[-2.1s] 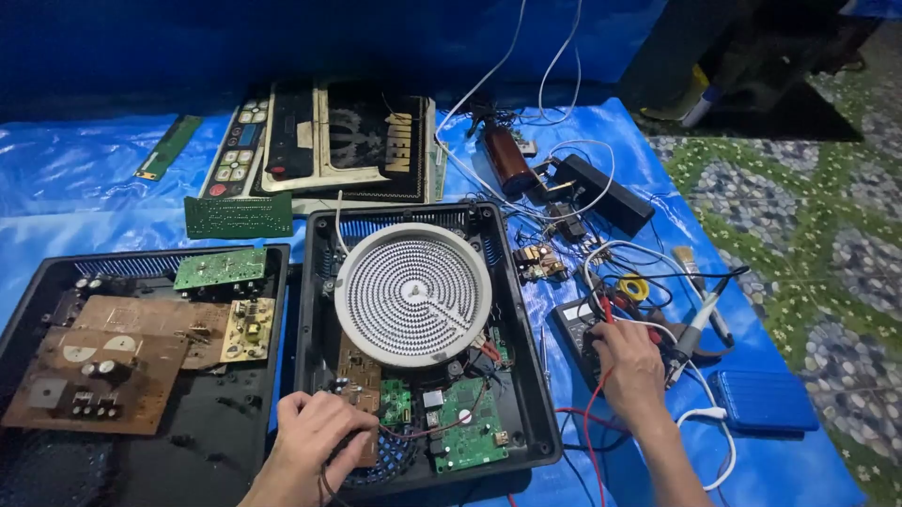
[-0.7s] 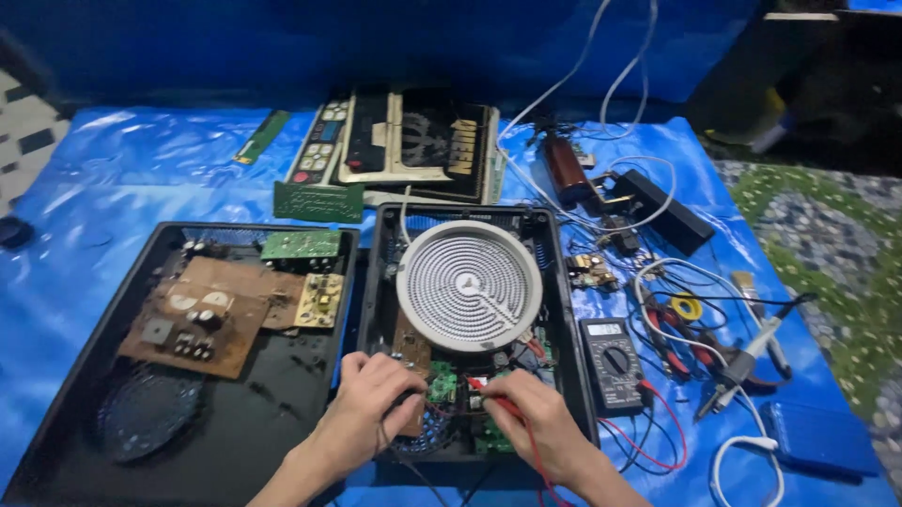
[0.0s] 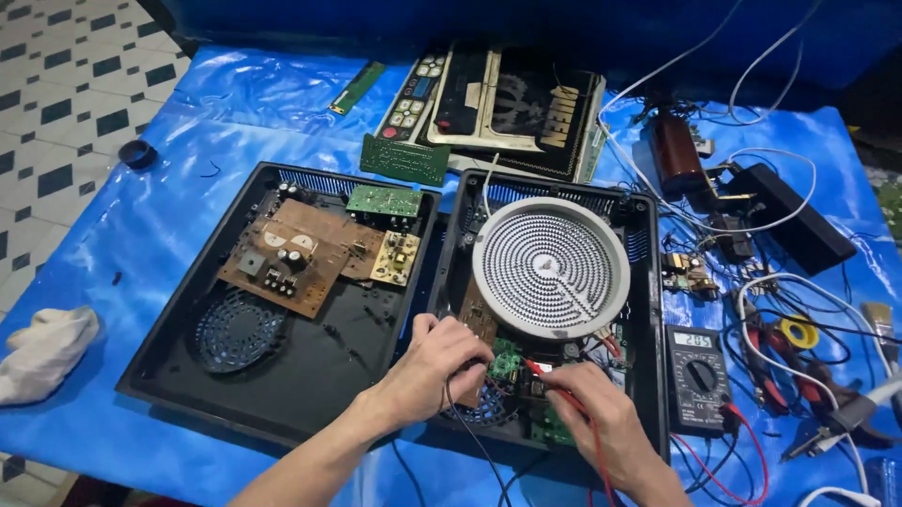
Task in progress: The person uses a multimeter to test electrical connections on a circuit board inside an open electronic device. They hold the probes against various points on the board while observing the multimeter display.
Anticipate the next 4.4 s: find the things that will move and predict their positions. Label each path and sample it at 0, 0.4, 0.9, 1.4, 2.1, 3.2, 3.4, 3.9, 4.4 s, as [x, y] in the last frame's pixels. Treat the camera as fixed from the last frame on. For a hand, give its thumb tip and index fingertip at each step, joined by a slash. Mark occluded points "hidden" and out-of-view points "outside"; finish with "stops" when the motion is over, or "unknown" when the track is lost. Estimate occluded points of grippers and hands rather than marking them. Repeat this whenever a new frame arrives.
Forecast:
right hand: [549, 397]/[541, 378] [530, 380]/[527, 369] [536, 383]/[535, 372] stops

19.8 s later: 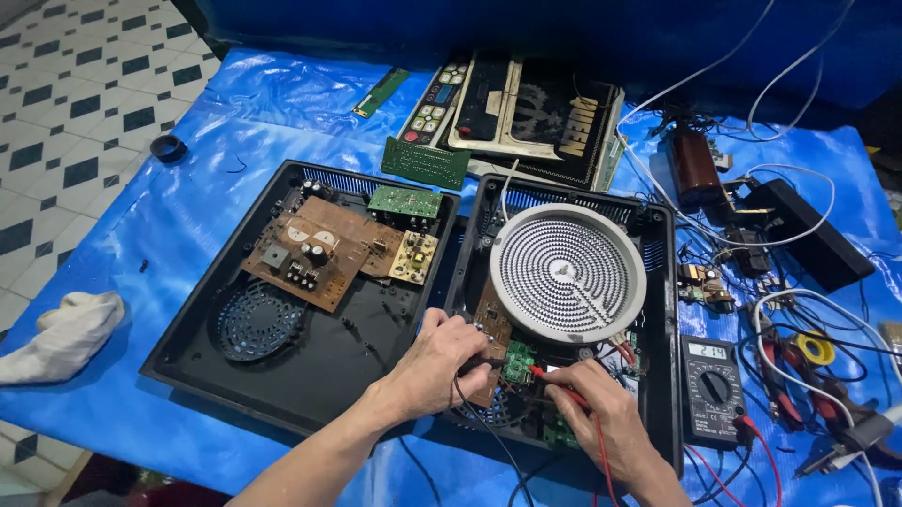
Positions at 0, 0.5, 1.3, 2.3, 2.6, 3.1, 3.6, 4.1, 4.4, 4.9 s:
left hand: [483, 366]/[474, 366] [488, 368]/[479, 362] [491, 365]/[484, 363] [493, 365]/[487, 359] [494, 366]/[487, 362] [495, 366]/[486, 359] [496, 370]/[491, 361] stops

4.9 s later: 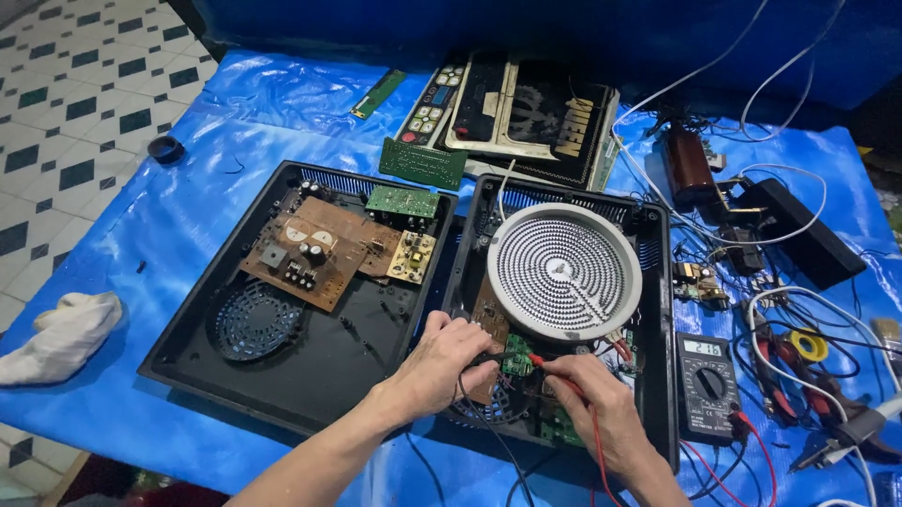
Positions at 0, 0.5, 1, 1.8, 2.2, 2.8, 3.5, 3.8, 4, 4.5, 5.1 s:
left hand: [494, 368]/[495, 355] [494, 367]/[493, 355] [493, 366]/[490, 357] [491, 369]/[484, 365] [495, 370]/[486, 367] [490, 364]/[482, 358] [485, 363]/[477, 360] [492, 364]/[486, 356] [489, 360]/[485, 353] [486, 358]/[479, 355] [485, 363]/[477, 360]

